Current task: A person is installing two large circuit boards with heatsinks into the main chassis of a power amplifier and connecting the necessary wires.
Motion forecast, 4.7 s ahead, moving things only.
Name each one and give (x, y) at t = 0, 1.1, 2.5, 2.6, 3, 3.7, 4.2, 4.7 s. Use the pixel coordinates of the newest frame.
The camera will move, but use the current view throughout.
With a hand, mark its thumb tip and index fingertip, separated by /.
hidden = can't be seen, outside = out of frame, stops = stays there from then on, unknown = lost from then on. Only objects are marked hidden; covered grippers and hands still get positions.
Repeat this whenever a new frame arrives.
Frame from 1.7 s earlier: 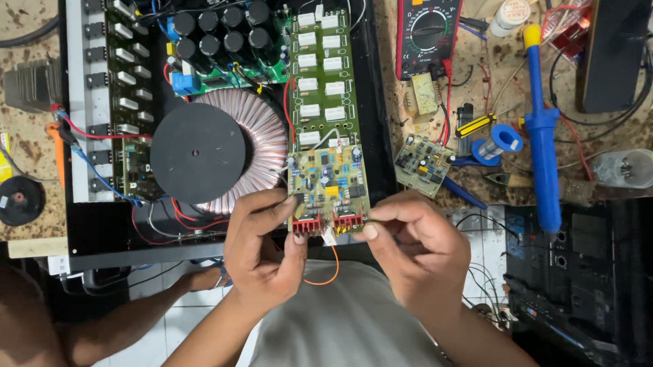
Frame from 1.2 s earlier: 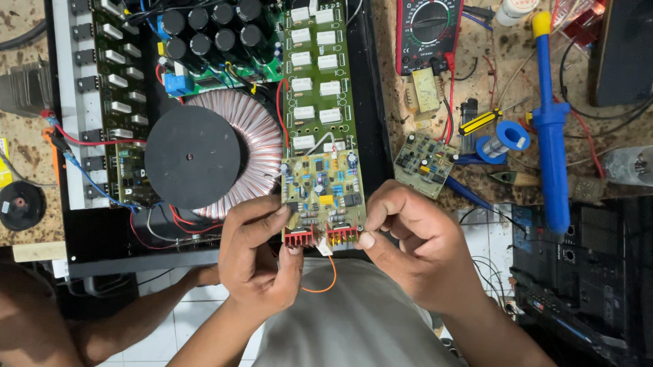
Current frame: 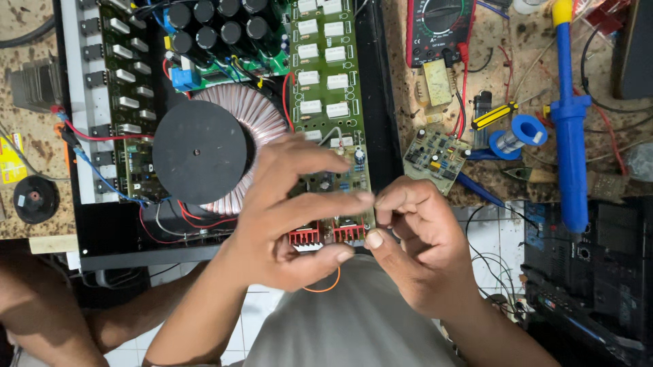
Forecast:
small circuit board with red heatsinks: (329, 196) (329, 200) (332, 200) (332, 201) (335, 203) (341, 202) stops
left hand: (345, 247)/(364, 205) (329, 246)/(367, 231) (320, 209)/(367, 229) (319, 210)/(367, 230) (323, 211)/(367, 231) stops
right hand: (372, 232)/(384, 215) (372, 233)/(380, 226) (363, 262)/(375, 236) (362, 261)/(377, 249) (361, 257)/(379, 233) (359, 247)/(377, 248) (358, 244)/(381, 244) (367, 237)/(377, 231)

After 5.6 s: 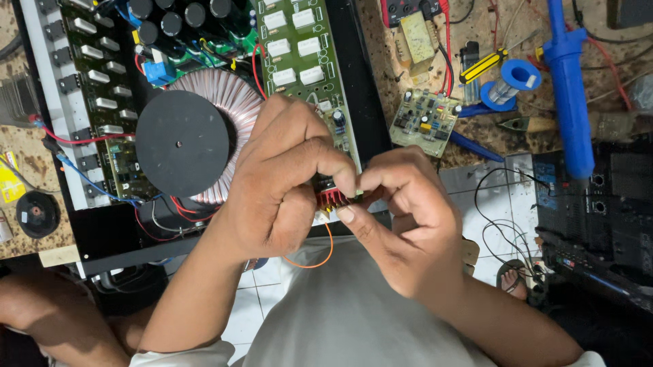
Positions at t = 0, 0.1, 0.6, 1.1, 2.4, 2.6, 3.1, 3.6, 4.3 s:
right hand: (346, 207)/(364, 197) (345, 209)/(373, 207) (344, 207)/(365, 201) (341, 204)/(364, 205) (349, 198)/(364, 197) (346, 203)/(396, 187) (340, 208)/(361, 186) (342, 206)/(369, 188) (342, 204)/(370, 183)

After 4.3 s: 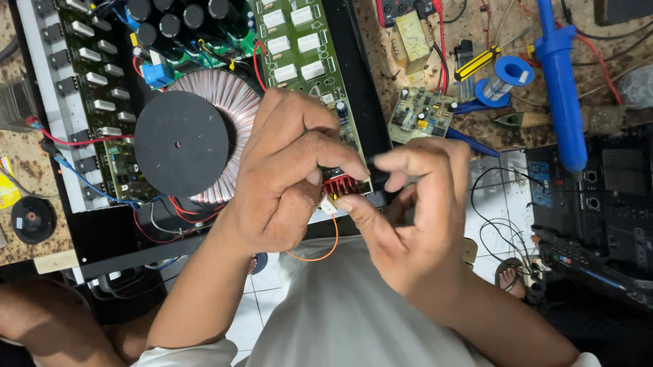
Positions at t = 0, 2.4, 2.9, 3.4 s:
small circuit board with red heatsinks: (326, 151) hidden (317, 115) (317, 115)
right hand: (348, 195)/(376, 174) (560, 200)/(541, 185) (511, 165)/(496, 159) outside

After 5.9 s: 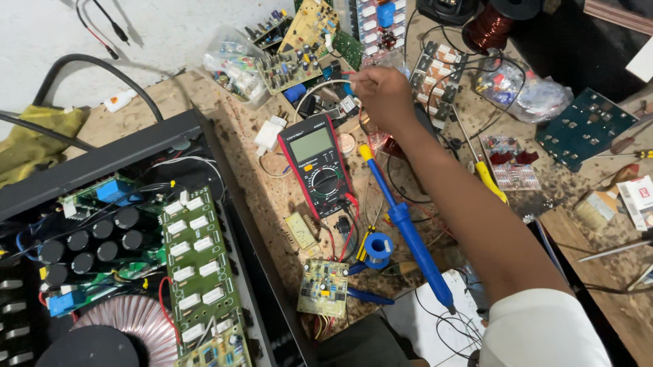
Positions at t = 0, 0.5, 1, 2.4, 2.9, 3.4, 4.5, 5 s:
small circuit board with red heatsinks: (212, 357) (212, 357) (212, 357) (212, 357) (212, 357) outside outside outside
small yellow and black screwdriver: (364, 245) (364, 245) (364, 245) (362, 256) (388, 283) (435, 332) outside outside
right hand: (355, 84)/(351, 87) (387, 80)/(375, 73) (378, 213)/(375, 206) (369, 264)/(354, 243) (370, 248)/(368, 239) (452, 331)/(430, 323) outside outside

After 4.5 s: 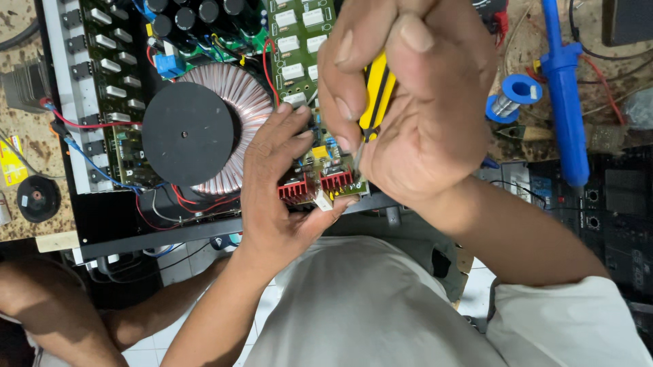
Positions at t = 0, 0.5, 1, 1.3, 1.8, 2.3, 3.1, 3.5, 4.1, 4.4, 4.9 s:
small circuit board with red heatsinks: (317, 155) (316, 156) (312, 156) (291, 186) (308, 173) (304, 171) (311, 150) (312, 152) (316, 158) stops
small yellow and black screwdriver: (375, 97) (372, 94) (363, 126) (350, 136) (329, 152) (401, 141) (501, 125) (518, 217) (421, 261) (409, 280) (368, 247)
left hand: (353, 199)/(308, 139) (352, 200)/(307, 140) (347, 202)/(301, 142) (345, 203)/(298, 141) (344, 200)/(295, 149) (343, 200)/(299, 141) (345, 198)/(304, 142) (353, 206)/(309, 140) (346, 198)/(310, 142) (343, 194)/(330, 155) (347, 186)/(348, 156)
right hand: (404, 32)/(357, 64) (401, 20)/(347, 64) (359, 50)/(339, 105) (367, 107)/(326, 130) (297, 99)/(327, 151) (353, 105)/(307, 120) (505, 116)/(468, 105) (510, 220)/(540, 236) (414, 264)/(412, 222) (395, 269)/(393, 232) (370, 288)/(374, 220)

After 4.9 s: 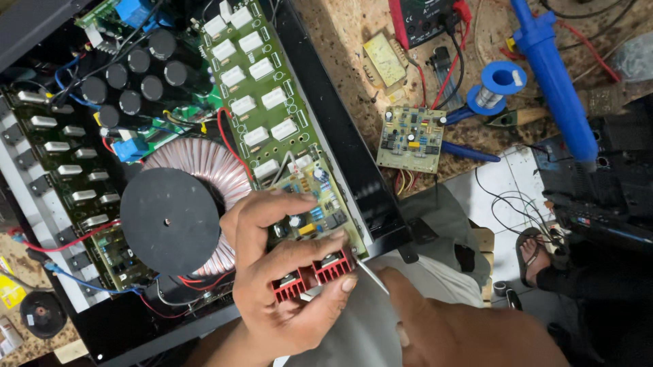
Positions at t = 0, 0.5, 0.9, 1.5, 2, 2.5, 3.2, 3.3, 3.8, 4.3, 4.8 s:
small circuit board with red heatsinks: (304, 226) (301, 225) (305, 224) (304, 224) (299, 233) (297, 239) (300, 264) (300, 269) (294, 286) (263, 319) (269, 305)
small yellow and black screwdriver: (386, 290) (382, 296) (378, 303) (386, 321) (361, 281) (424, 301) (411, 291) (410, 290) (406, 291) (350, 354) (335, 337)
left hand: (347, 272)/(338, 238) (346, 274)/(337, 238) (344, 271)/(338, 237) (341, 269)/(338, 236) (341, 277)/(333, 244) (335, 292)/(321, 239) (234, 360)/(258, 262) (235, 364)/(260, 264) outside/(256, 268) outside/(259, 281) (233, 326)/(244, 305)
right hand: (401, 340)/(384, 262) (392, 355)/(370, 271) (376, 353)/(373, 265) (380, 350)/(365, 268) (400, 313)/(377, 258) (394, 297)/(389, 281) (351, 264)/(359, 266) (351, 263)/(374, 277) (358, 255)/(354, 284) outside/(331, 309) (331, 351)/(314, 309)

